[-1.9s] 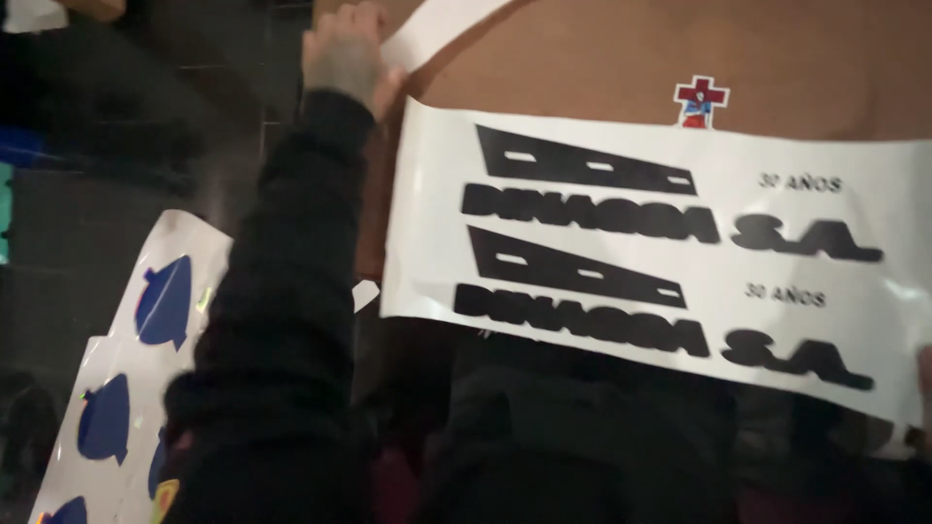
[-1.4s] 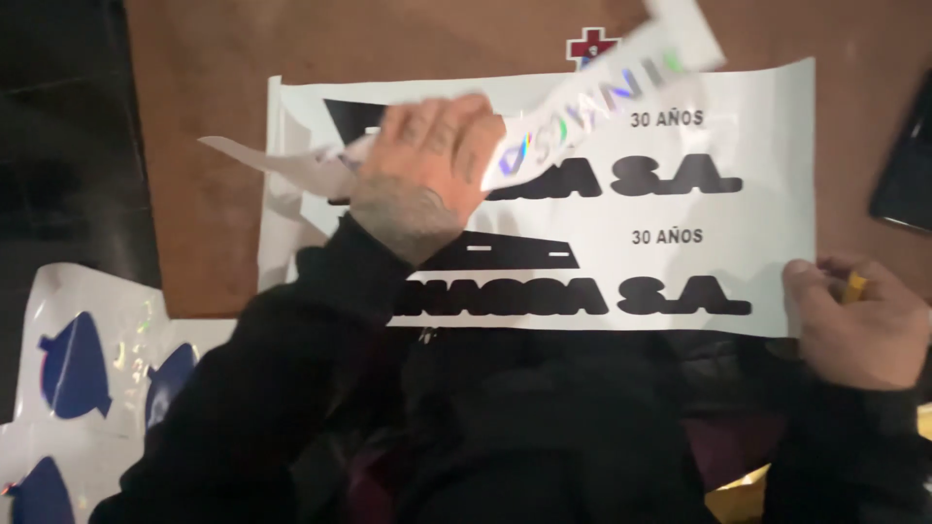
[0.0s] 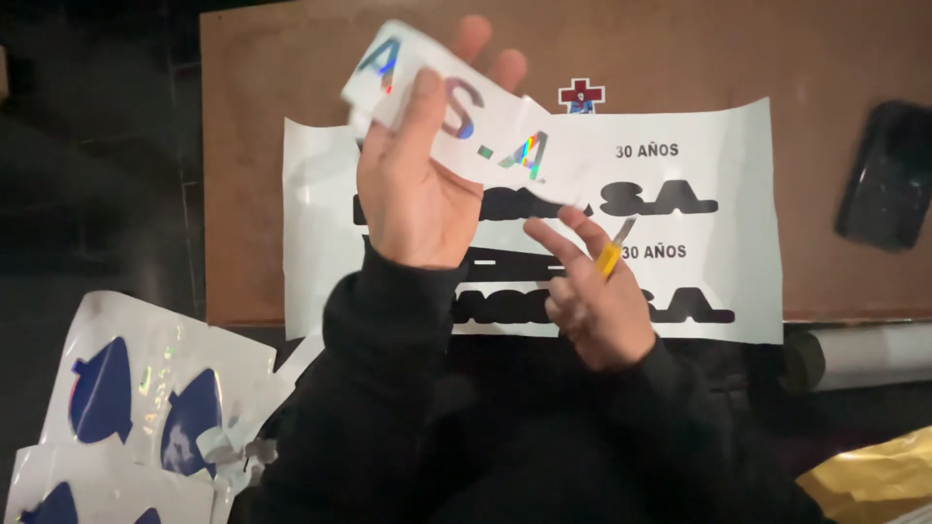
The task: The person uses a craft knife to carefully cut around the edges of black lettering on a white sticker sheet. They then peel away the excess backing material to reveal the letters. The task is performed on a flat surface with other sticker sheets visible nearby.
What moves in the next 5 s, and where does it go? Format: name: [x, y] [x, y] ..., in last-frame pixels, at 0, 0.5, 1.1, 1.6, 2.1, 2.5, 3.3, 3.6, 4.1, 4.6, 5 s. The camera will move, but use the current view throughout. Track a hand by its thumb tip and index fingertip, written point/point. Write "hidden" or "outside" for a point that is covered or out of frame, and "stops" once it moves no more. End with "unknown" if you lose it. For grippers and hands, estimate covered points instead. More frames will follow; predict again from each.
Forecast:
white strip with holographic lettering: [422, 95] [421, 229] [533, 160] [472, 126] [462, 107] stops
yellow craft knife: [609, 258] [596, 277] [748, 244] [698, 187] [641, 112] [619, 112] [619, 116] [624, 116] [708, 155] [677, 141] [673, 144]
small holographic dot sticker: hidden hidden [663, 168] [624, 144] [591, 123] [568, 108] [568, 108] [575, 106] [643, 140] [608, 137] [605, 140]
holographic letter A sticker: [527, 154] [536, 284] [638, 162] [576, 134] [556, 119] stops
small holographic dot sticker: [485, 153] [540, 159] [597, 166] [533, 130] hidden hidden hidden hidden [461, 100] stops
left hand: [432, 96]/[440, 49] [467, 221]/[436, 156] [365, 150]/[382, 153] [565, 226]/[556, 166] [604, 189]/[582, 122] [611, 193]/[573, 114] [610, 189]/[570, 111] [608, 182]/[574, 117] [607, 203]/[592, 141] [617, 209]/[600, 139] [615, 213]/[597, 140]
right hand: [573, 272]/[564, 216] [581, 271]/[552, 316] [743, 177]/[735, 183] [702, 140]/[671, 145] [613, 109]/[623, 105] [600, 109]/[612, 103] [592, 111]/[610, 108] [598, 107]/[617, 112] [677, 166]/[681, 140] [646, 150]/[641, 135] [642, 149]/[641, 135]

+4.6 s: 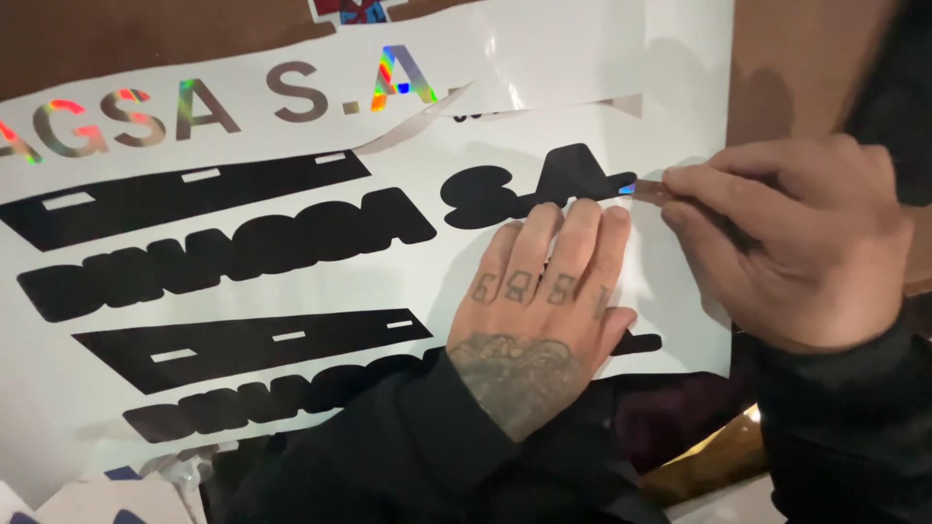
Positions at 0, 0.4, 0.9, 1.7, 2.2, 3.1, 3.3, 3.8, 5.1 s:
yellow craft knife: [735, 207] [727, 207] [728, 212] [751, 190] [656, 131] [619, 82] [617, 84] [641, 82] [688, 169]
small holographic dot sticker: [626, 189] [620, 191] [620, 189] hidden hidden [549, 120] [551, 125] hidden [615, 233]
left hand: [627, 308]/[618, 208] [624, 315]/[613, 207] [626, 311]/[613, 204] [610, 281]/[598, 189] [580, 232]/[530, 129] [594, 238]/[528, 130] [593, 238]/[528, 132] [599, 243]/[543, 135] [581, 332]/[606, 250]
right hand: [676, 198]/[677, 182] [669, 194]/[674, 176] [675, 202]/[670, 173] [710, 192]/[711, 170] [610, 130]/[613, 110] [583, 97]/[585, 89] [584, 98]/[585, 94] [593, 108]/[609, 98] [671, 195]/[635, 215]

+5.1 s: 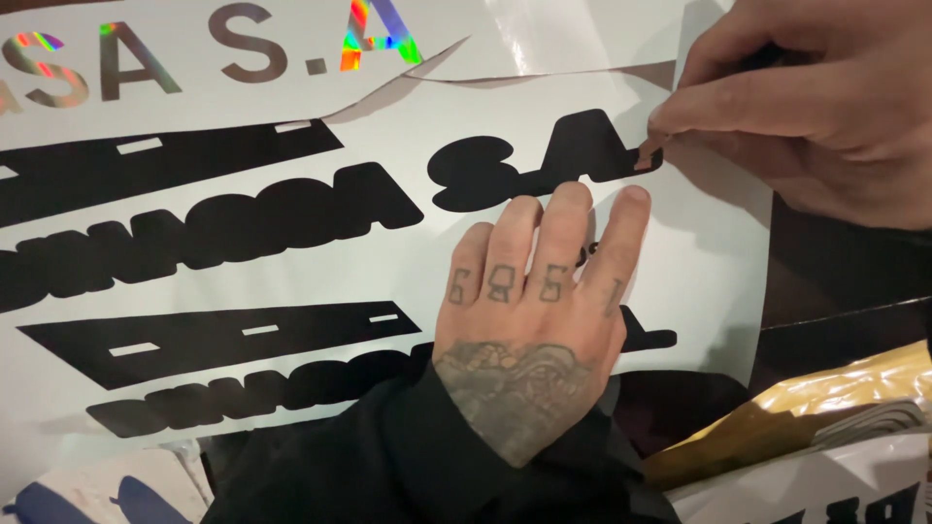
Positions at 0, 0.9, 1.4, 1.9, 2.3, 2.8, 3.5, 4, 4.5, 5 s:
yellow craft knife: [735, 76] [725, 81] [722, 84] [724, 88] [723, 88] [724, 89] [743, 81] [755, 77] stops
small holographic dot sticker: [642, 163] [637, 165] [635, 166] [637, 167] [637, 168] [636, 169] hidden hidden hidden [670, 153]
left hand: [598, 285]/[634, 184] [600, 277]/[632, 177] [604, 281]/[630, 178] [604, 272]/[628, 175] [600, 276]/[626, 174] [602, 275]/[628, 171] [615, 266]/[640, 150] [620, 264]/[647, 149] stops
right hand: [709, 112]/[665, 140] [695, 124]/[651, 140] [687, 128]/[651, 145] [688, 130]/[653, 147] [689, 129]/[655, 147] [685, 127]/[657, 144] [707, 117]/[672, 134] [706, 115]/[675, 130] [715, 120]/[679, 129] [712, 118]/[701, 132]

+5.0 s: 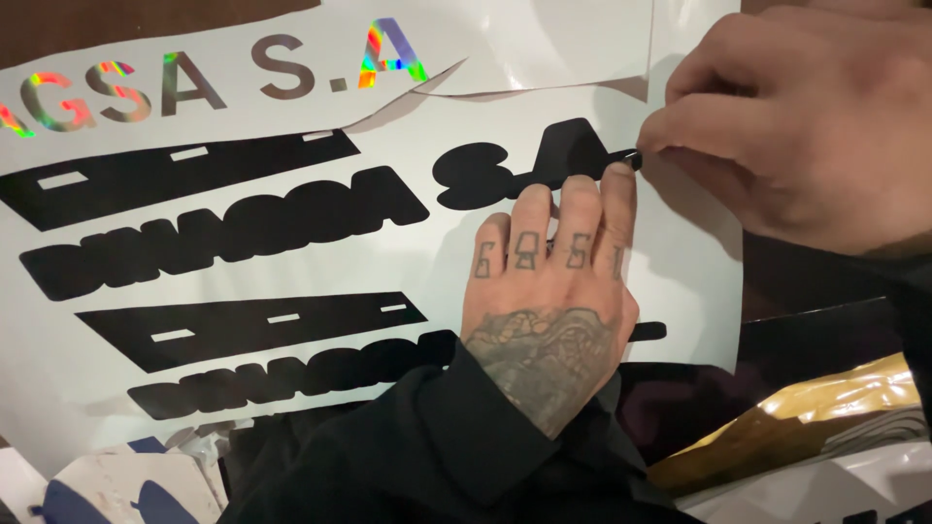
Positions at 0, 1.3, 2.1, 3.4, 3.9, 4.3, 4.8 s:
yellow craft knife: [714, 95] [701, 95] [697, 44] [674, 81] [689, 82] [792, 79] outside
left hand: [603, 265]/[612, 152] [609, 245]/[603, 137] [583, 292]/[580, 198] [613, 234]/[594, 142] [636, 228]/[614, 129] [579, 243]/[548, 147] [529, 200]/[457, 81]
right hand: [679, 129]/[667, 141] [656, 119]/[676, 94] [640, 100]/[680, 89] [655, 113]/[661, 111] [669, 118]/[676, 102] [736, 84]/[725, 60] outside

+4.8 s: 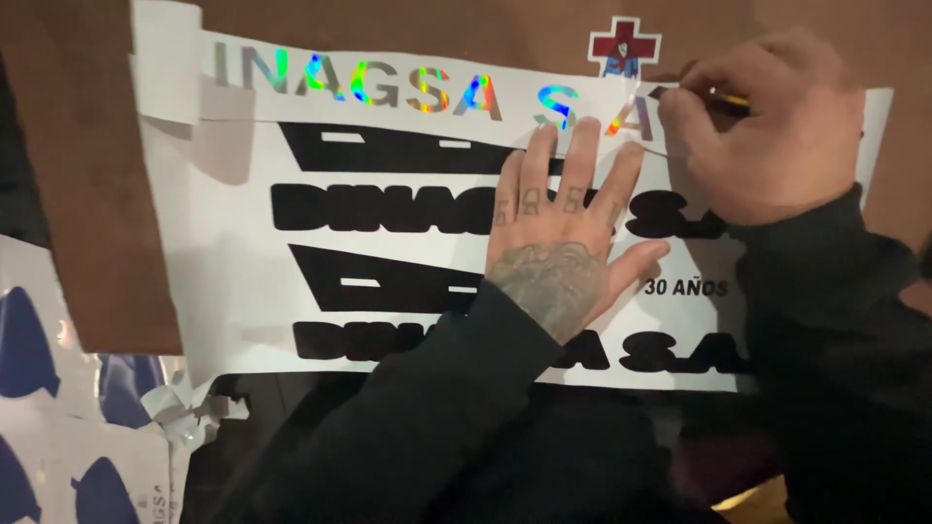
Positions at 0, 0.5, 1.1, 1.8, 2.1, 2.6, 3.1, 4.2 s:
yellow craft knife: [728, 99] [717, 103] [716, 106] [770, 117] [866, 168] [804, 204] [799, 203] [790, 203]
holographic letter A sticker: [631, 116] [631, 116] [623, 119] [666, 132] [757, 169] [702, 210] [695, 206] [708, 200]
left hand: [662, 240]/[631, 143] [653, 241]/[629, 145] [656, 237]/[628, 145] [664, 250]/[639, 149] [636, 255]/[618, 172] [675, 335]/[674, 257] [678, 337]/[677, 258] [734, 318]/[689, 204]
right hand: [686, 91]/[693, 88] [674, 95]/[684, 92] [666, 102]/[681, 96] [713, 115]/[745, 115] [805, 177]/[830, 144] [760, 209]/[760, 177] [759, 197]/[754, 174] [747, 191]/[751, 173]

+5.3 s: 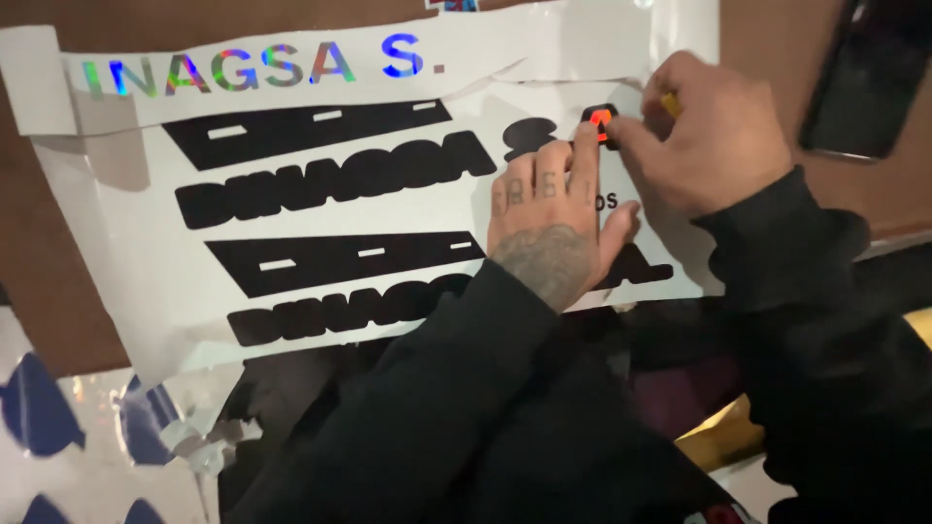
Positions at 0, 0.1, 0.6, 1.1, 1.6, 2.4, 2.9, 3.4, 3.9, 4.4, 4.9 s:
yellow craft knife: [670, 103] [676, 113] [645, 110] [536, 40] [539, 39] [537, 48] [654, 94] [668, 114] [659, 121] [682, 95] [514, 34]
small holographic dot sticker: [438, 68] [438, 68] [438, 68] [438, 68] [438, 68] [418, 73] [519, 90] [554, 142] [546, 142] hidden hidden
left hand: [632, 201]/[587, 120] [627, 201]/[587, 123] [533, 181]/[496, 97] [522, 174]/[471, 92] [523, 174]/[473, 91] [523, 169]/[472, 87] [526, 191]/[480, 109] [582, 242]/[558, 166] [579, 243]/[553, 160] [591, 247]/[557, 146] [517, 199]/[471, 105]
right hand: [624, 123]/[664, 115] [630, 136]/[664, 121] [606, 95]/[593, 82] [499, 56]/[509, 33] [499, 53]/[511, 33] [487, 51]/[507, 38] [608, 116]/[614, 84] [627, 149]/[599, 129] [610, 146]/[586, 129] [645, 114]/[628, 92] [473, 34]/[480, 21]

